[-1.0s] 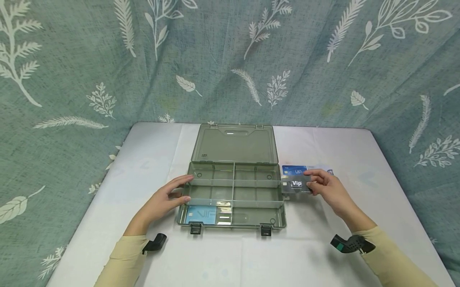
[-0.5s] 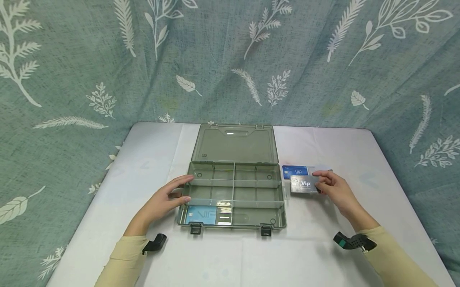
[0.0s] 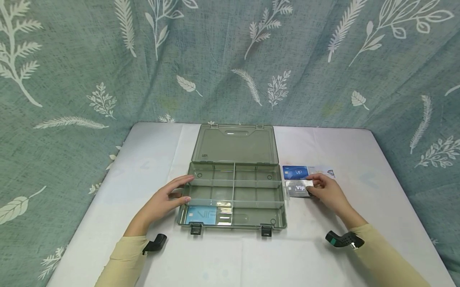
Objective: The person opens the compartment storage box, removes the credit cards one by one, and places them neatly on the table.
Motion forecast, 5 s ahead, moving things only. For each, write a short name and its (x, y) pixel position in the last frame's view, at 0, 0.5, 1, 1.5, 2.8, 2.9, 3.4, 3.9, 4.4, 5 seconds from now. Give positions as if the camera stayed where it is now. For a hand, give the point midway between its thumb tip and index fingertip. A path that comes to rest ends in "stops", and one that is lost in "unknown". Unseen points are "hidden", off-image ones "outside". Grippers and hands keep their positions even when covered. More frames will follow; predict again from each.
right hand: (297, 182) (296, 184) (297, 184) (297, 184) (289, 185) (286, 186) (274, 189) (260, 193) (243, 196) (225, 199)

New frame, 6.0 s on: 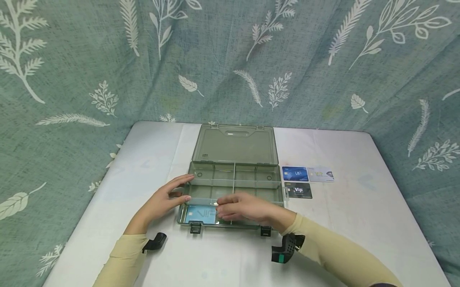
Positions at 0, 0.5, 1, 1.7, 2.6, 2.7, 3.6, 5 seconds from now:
right hand: (210, 205) (206, 206) (200, 208) (200, 210) (200, 201) (199, 200) (189, 202) (191, 205)

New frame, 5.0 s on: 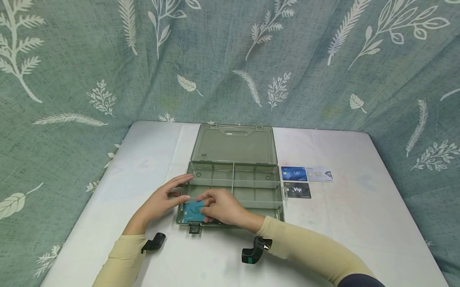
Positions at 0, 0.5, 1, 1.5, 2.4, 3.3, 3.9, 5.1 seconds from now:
light blue VIP card: (195, 211) (197, 210) (201, 209) (208, 206) (227, 200) (259, 195) (279, 194) (318, 189)
right hand: (190, 205) (194, 204) (200, 201) (207, 198) (228, 193) (259, 187) (279, 187) (317, 181)

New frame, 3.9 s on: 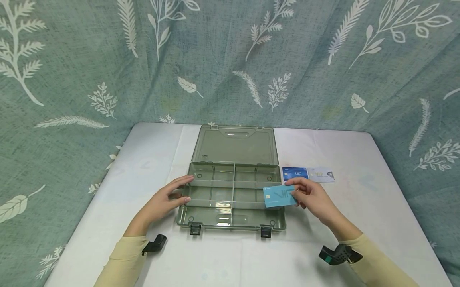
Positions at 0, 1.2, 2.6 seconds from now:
light blue VIP card: (280, 195) (319, 190) (326, 191)
right hand: (280, 188) (319, 182) (322, 187)

